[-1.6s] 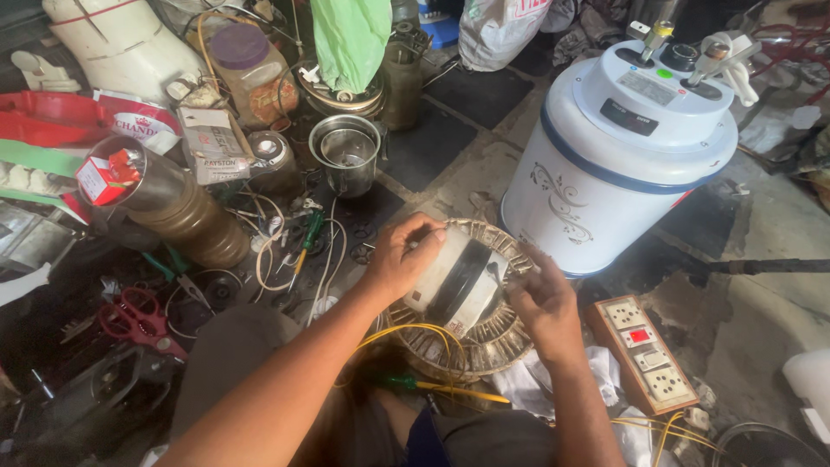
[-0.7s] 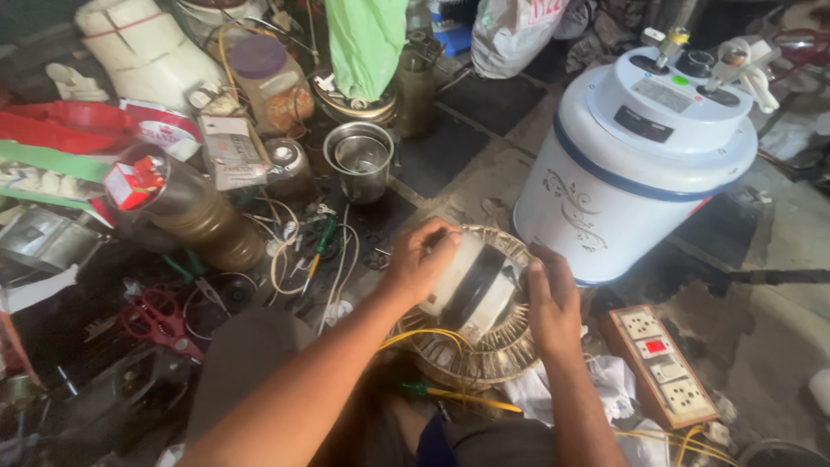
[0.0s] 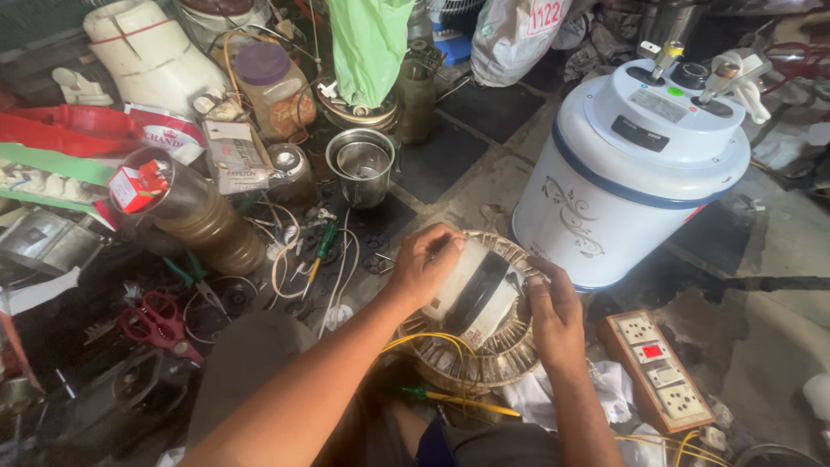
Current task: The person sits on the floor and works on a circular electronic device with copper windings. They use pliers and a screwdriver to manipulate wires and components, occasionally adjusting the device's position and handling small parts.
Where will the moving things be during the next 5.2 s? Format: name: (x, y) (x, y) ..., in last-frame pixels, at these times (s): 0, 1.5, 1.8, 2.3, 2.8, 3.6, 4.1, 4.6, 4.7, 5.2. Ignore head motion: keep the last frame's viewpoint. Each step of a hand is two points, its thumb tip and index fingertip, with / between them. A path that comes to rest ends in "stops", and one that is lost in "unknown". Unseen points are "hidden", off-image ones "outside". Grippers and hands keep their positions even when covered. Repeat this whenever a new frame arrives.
white motor with black band: (476, 291) (475, 291) (476, 292) (477, 294) (466, 290) (463, 263) (458, 255) (442, 257) (423, 255) (384, 238)
long thin metal bolt: hidden hidden hidden hidden hidden hidden hidden hidden (396, 207) (424, 190)
left hand: (459, 243)/(460, 245) (458, 244)/(460, 245) (459, 244)/(460, 246) (461, 245)/(463, 245) (376, 212)/(379, 210) (387, 255)/(393, 249) (377, 247)/(377, 247) (373, 216)/(378, 214) (373, 209)/(379, 207) (408, 213)/(414, 205)
right hand: (533, 284)/(535, 259) (537, 276)/(536, 253) (534, 277)/(539, 251) (534, 272)/(527, 287) (557, 278)/(559, 267) (489, 215)/(500, 215) (494, 212)/(503, 213) (493, 215)/(504, 210) (482, 214)/(494, 197) (423, 193)/(422, 194)

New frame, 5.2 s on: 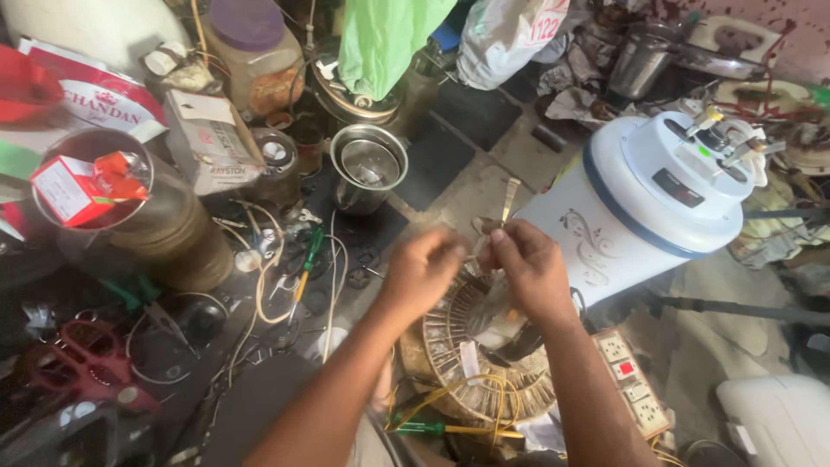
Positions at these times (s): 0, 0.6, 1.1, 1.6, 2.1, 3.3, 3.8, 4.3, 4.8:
white motor with black band: (508, 324) (508, 324) (508, 324) (508, 324) (508, 324) (508, 324) (508, 324) (508, 324) (527, 307)
long thin metal bolt: (490, 231) (456, 241) (451, 238) (452, 238) (457, 241) (436, 266) (437, 262) (419, 246) (442, 245)
left hand: (465, 253)/(467, 241) (430, 215)/(428, 227) (431, 213)/(429, 228) (403, 215)/(411, 228) (433, 227)/(438, 224) (429, 236)/(441, 250) (430, 229)/(450, 240) (419, 225)/(434, 234) (456, 247)/(458, 240)
right hand: (493, 236)/(483, 233) (468, 255)/(468, 246) (469, 250)/(473, 249) (467, 252)/(475, 246) (471, 249)/(473, 244) (452, 265)/(458, 247) (475, 256)/(479, 247) (555, 238)/(558, 224) (566, 277)/(566, 263)

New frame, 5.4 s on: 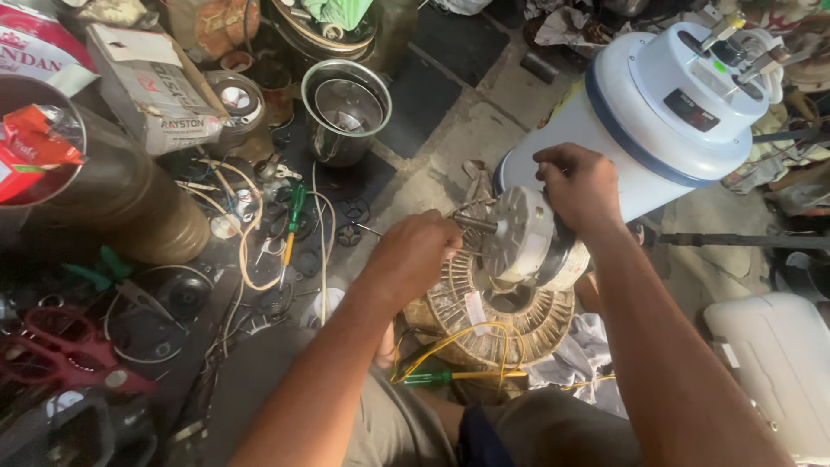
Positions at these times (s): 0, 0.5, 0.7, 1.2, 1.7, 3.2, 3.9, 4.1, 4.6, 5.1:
white motor with black band: (538, 241) (535, 234) (536, 235) (539, 234) (547, 237) (547, 238) (552, 239) (553, 242) (562, 241) (623, 251)
long thin metal bolt: (467, 252) (471, 249) (475, 259) (472, 251) hidden (486, 259) hidden hidden hidden hidden
left hand: (449, 251)/(455, 247) (466, 254)/(464, 247) (467, 261)/(467, 255) (462, 253)/(462, 247) (493, 261)/(496, 253) (473, 248)/(455, 254) (513, 272)/(500, 266) (510, 274)/(503, 273) (547, 305)/(508, 248) (571, 226)/(561, 179)
right hand: (548, 167)/(539, 158) (548, 156)/(542, 146) (547, 155)/(540, 145) (546, 155)/(539, 146) (547, 156)/(540, 147) (548, 158)/(542, 148) (549, 159)/(543, 148) (549, 159)/(543, 148) (606, 166)/(603, 155) (595, 291)/(592, 286)

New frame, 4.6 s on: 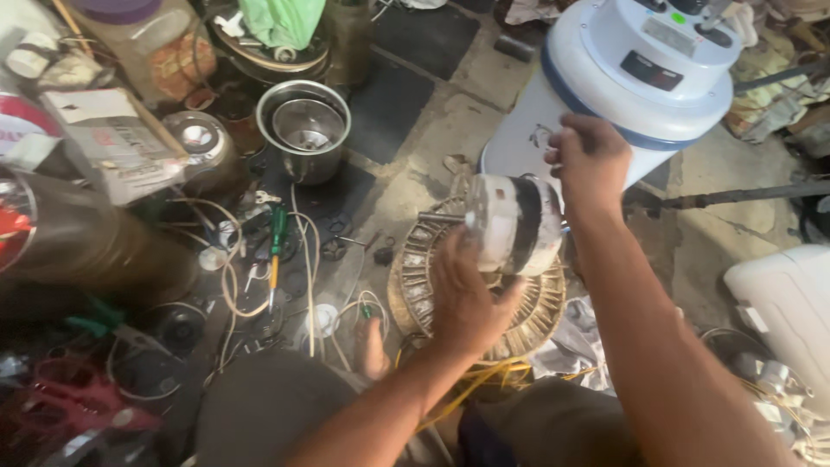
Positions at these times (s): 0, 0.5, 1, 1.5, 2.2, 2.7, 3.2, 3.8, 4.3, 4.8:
white motor with black band: (514, 224) (524, 220) (524, 211) (526, 209) (520, 218) (492, 220) stops
left hand: (528, 288)/(475, 237) (529, 206)/(511, 159) (530, 186)/(523, 174) (529, 188)/(523, 172) (515, 192)/(511, 175) (502, 164)/(491, 162) (504, 164)/(501, 168) stops
right hand: (569, 137)/(565, 125) (582, 266)/(579, 261) (580, 231)/(573, 227) (558, 229)/(558, 222) (553, 234)/(543, 238) (603, 232)/(586, 239) (565, 246)/(558, 235) (551, 257)/(549, 240) (555, 257)/(558, 247) (572, 246)/(562, 241)

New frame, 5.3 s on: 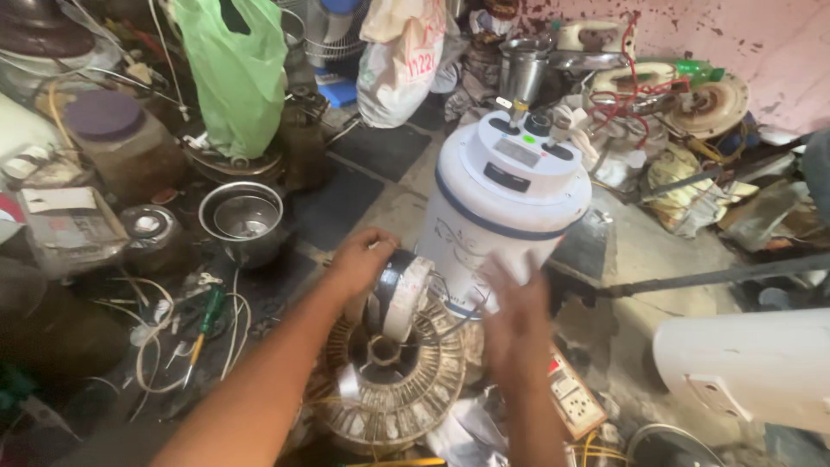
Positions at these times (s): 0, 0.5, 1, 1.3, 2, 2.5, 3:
right hand: (522, 288)/(519, 254) (423, 323)/(429, 307) (448, 301)/(451, 281) (613, 300)/(565, 248) (641, 310)/(579, 250) (432, 310)/(435, 296) (430, 313)/(438, 283)

